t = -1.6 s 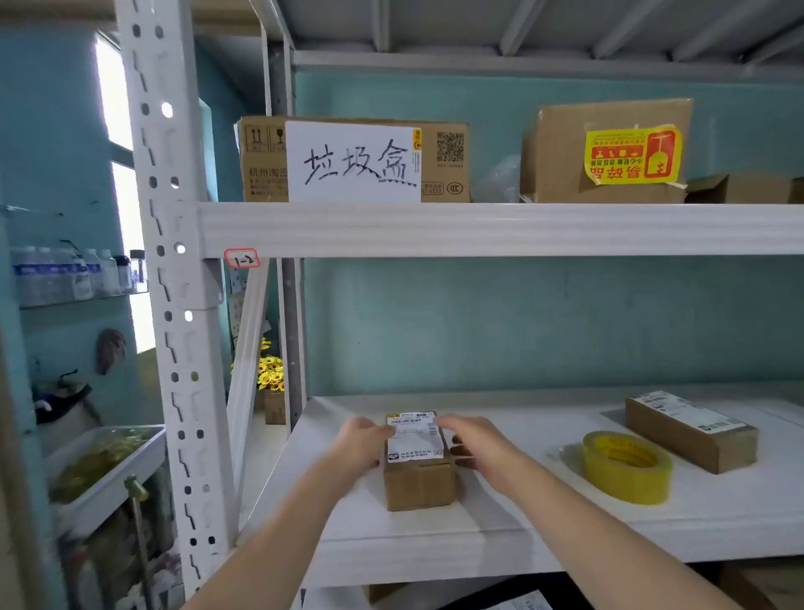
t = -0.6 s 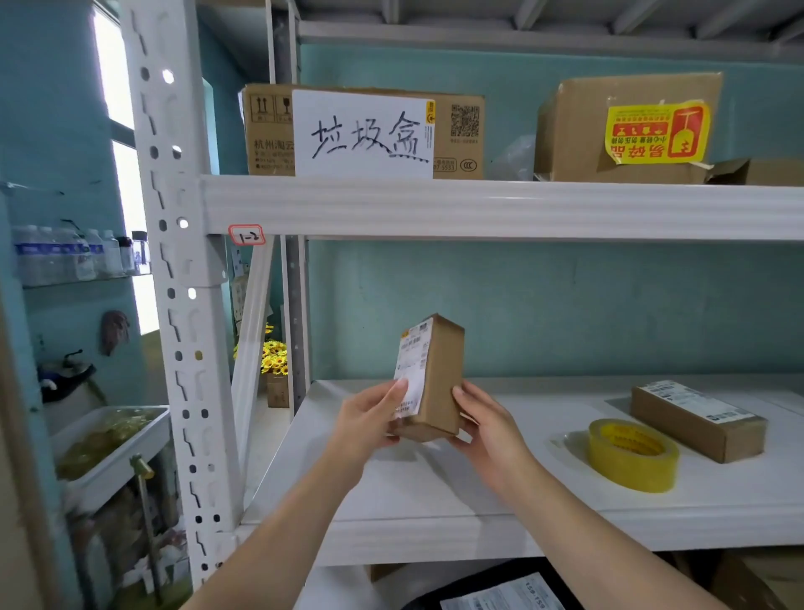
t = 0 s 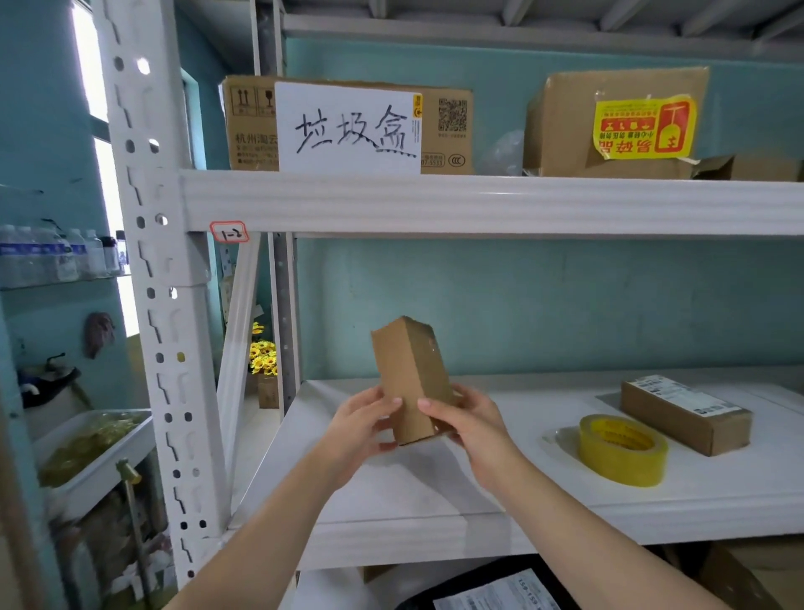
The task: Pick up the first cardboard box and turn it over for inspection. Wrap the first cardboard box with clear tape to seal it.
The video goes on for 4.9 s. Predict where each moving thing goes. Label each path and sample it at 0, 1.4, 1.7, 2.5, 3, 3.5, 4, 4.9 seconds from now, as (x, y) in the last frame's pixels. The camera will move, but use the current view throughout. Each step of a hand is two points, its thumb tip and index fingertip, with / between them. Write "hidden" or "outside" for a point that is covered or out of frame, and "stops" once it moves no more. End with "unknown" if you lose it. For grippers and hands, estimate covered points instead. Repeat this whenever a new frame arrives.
small brown cardboard box: (412, 380) (410, 377) (424, 380) (423, 438) (416, 436) stops
yellowish roll of clear tape: (622, 449) (622, 449) (622, 449) (622, 449) (616, 456) (562, 408) (520, 374) (500, 349)
left hand: (406, 398)/(411, 396) (374, 366)/(372, 379) (391, 382)/(382, 388) (397, 403)/(366, 435) (359, 379)/(356, 403) (513, 389)/(504, 387) (428, 342)/(427, 348) (384, 333)/(405, 324)
right hand: (416, 405)/(434, 387) (430, 407)/(465, 357) (459, 387)/(467, 372) (455, 397)/(472, 423) (553, 410)/(586, 414) (557, 424)/(544, 361) (537, 413)/(525, 384) (475, 378)/(474, 369)

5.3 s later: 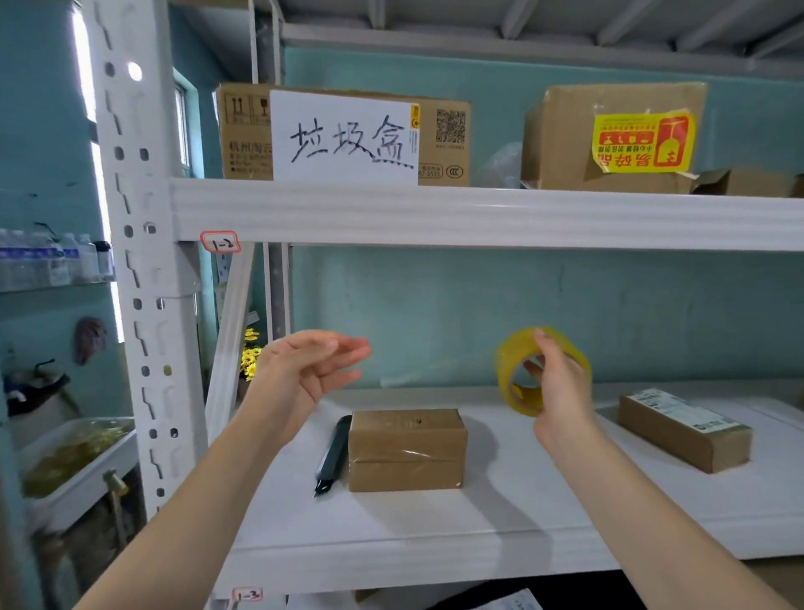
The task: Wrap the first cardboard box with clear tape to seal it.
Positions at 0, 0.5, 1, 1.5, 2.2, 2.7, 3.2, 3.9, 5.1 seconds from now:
small brown cardboard box: (407, 450) (407, 450) (407, 450) (407, 450) (407, 450) (407, 450) (407, 450) (407, 446) (422, 435)
yellowish roll of clear tape: (543, 372) (521, 333) (533, 367) (510, 364) (541, 368) (543, 379) (515, 412) (500, 427) (504, 376)
left hand: (344, 341)/(351, 343) (450, 374)/(450, 387) (411, 387)/(394, 401) (375, 375)/(368, 379) (361, 375)/(357, 382) (341, 372)/(339, 383) (328, 420)/(328, 425) (343, 418)/(330, 412) (452, 428)/(435, 358)
right hand: (534, 330)/(526, 347) (517, 306)/(511, 318) (519, 338)/(526, 377) (511, 347)/(510, 340) (526, 338)/(535, 347) (504, 359)/(523, 367) (481, 409)/(503, 412) (467, 420)/(478, 417) (496, 331)/(482, 364)

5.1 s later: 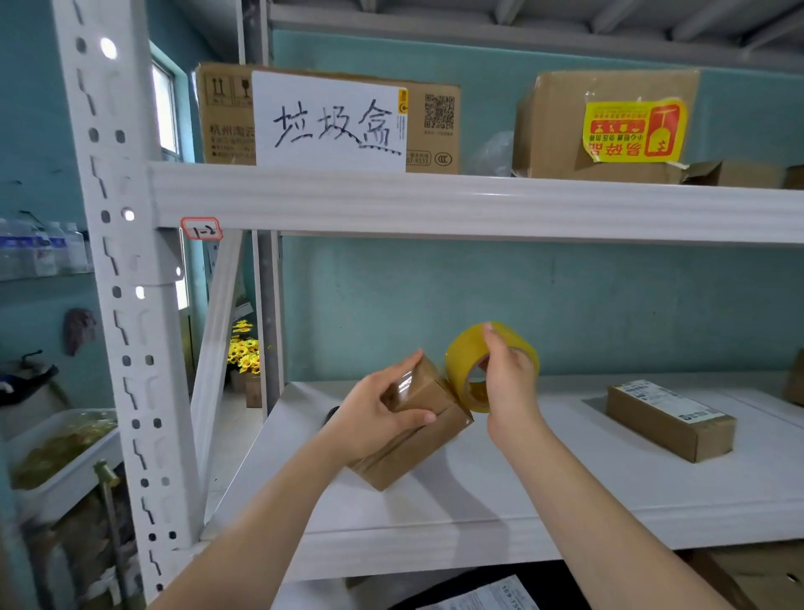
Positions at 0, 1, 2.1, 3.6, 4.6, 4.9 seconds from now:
small brown cardboard box: (411, 425) (391, 434) (403, 429) (408, 450) (423, 426) (405, 436)
yellowish roll of clear tape: (491, 366) (504, 395) (543, 369) (509, 429) (529, 378) (513, 389)
left hand: (440, 418)/(424, 348) (395, 419)/(349, 358) (405, 405)/(407, 342) (440, 443)/(436, 388) (417, 410)/(374, 357) (401, 420)/(363, 373)
right hand: (486, 322)/(472, 355) (461, 390)/(473, 386) (496, 340)/(508, 365) (503, 382)/(490, 415) (495, 332)/(505, 365) (460, 365)/(482, 378)

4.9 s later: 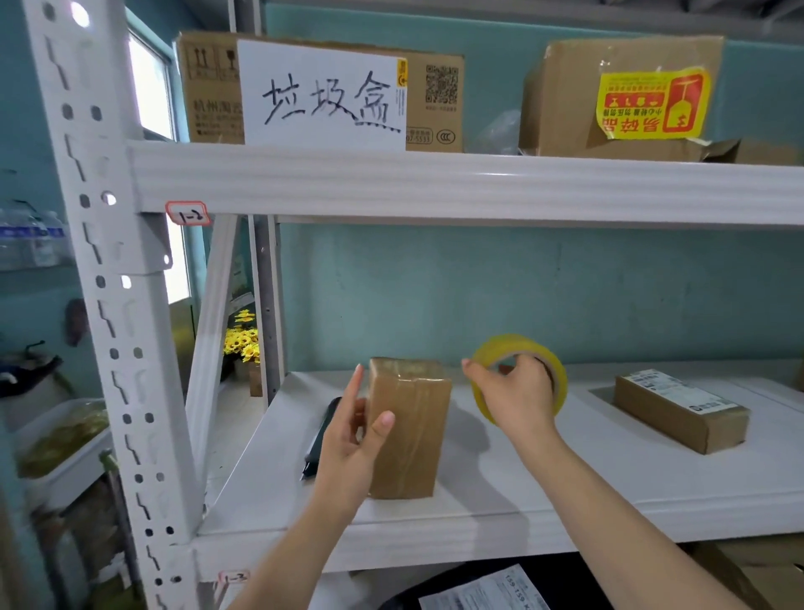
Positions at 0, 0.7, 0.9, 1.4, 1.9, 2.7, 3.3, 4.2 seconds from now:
small brown cardboard box: (407, 429) (395, 435) (394, 431) (424, 420) (414, 443) (421, 448) (417, 454) (417, 454)
yellowish roll of clear tape: (519, 380) (500, 377) (505, 383) (538, 361) (537, 399) (519, 419) (520, 426) (511, 415)
dark green utility knife: (320, 439) (320, 439) (320, 439) (320, 439) (320, 439) (320, 439) (320, 439) (362, 344)
left hand: (403, 413)/(364, 364) (428, 406)/(426, 335) (430, 407)/(422, 344) (421, 409)/(393, 347) (396, 433)/(377, 386) (438, 470)/(449, 398) (315, 391)/(315, 395) (379, 358)/(389, 359)
right hand: (464, 355)/(486, 368) (444, 367)/(465, 375) (460, 348)/(469, 362) (479, 348)/(506, 373) (493, 387)/(520, 412) (469, 406)/(483, 419) (477, 403)/(483, 425) (466, 397)/(472, 420)

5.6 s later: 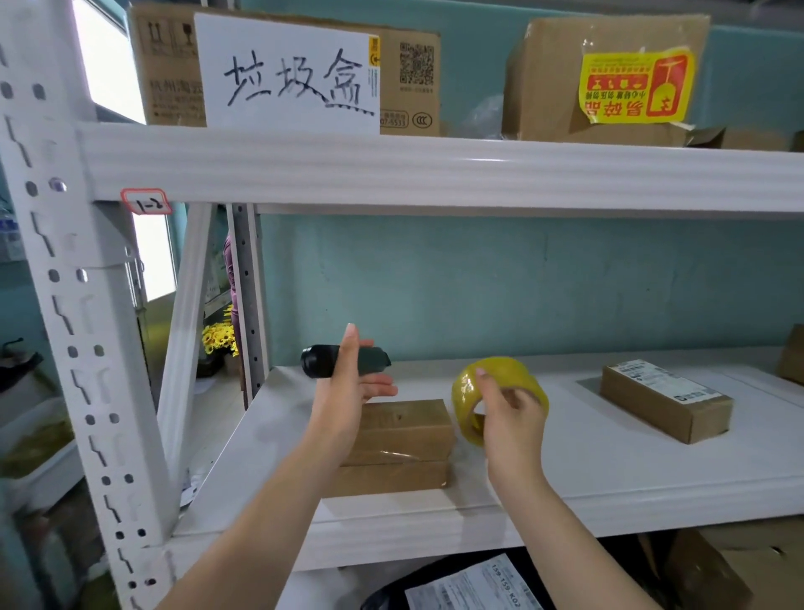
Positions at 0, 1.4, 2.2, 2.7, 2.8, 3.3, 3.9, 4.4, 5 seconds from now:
yellowish roll of clear tape: (499, 401) (565, 396) (554, 380) (562, 388) (563, 388) (565, 391) (632, 385) (583, 397) (558, 399)
dark green utility knife: (348, 361) (427, 373) (417, 389) (406, 384) (412, 383) (418, 388) (418, 389) (305, 363) (305, 469)
left hand: (354, 323)/(379, 346) (431, 361)/(428, 363) (424, 380)/(424, 381) (409, 365)/(414, 373) (416, 366)/(417, 372) (424, 374)/(424, 378) (420, 377)/(427, 384) (320, 347)/(309, 325) (252, 422)/(290, 371)
right hand: (481, 367)/(481, 398) (502, 384)/(524, 398) (500, 386)/(521, 390) (510, 395)/(530, 395) (510, 393)/(530, 394) (504, 424)/(527, 397) (575, 383)/(596, 395) (526, 391)/(539, 399) (502, 388)/(517, 398)

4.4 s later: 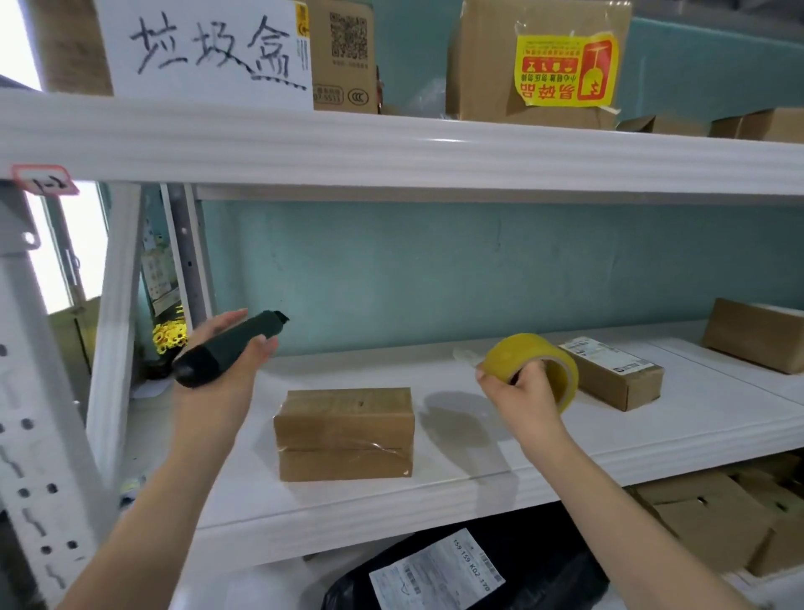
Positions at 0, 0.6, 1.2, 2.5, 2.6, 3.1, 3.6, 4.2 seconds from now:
small brown cardboard box: (345, 434) (345, 434) (336, 437) (328, 447) stops
yellowish roll of clear tape: (529, 374) (506, 377) (532, 373) (478, 362) (477, 371) (489, 347) (474, 363) (469, 390)
dark green utility knife: (230, 348) (230, 458) stops
left hand: (266, 337)/(252, 314) (198, 419)/(238, 364) (408, 395)/(409, 402) (390, 377)/(389, 381) (390, 383)/(391, 385) (436, 432)/(421, 309) (409, 365)/(414, 365) (373, 369)/(389, 352)
right hand: (477, 371)/(489, 378) (454, 369)/(468, 378) (478, 365)/(491, 375) (418, 385)/(436, 369) (437, 353)/(434, 364) (455, 323)/(450, 335) (443, 306)/(429, 338) (439, 328)/(435, 378)

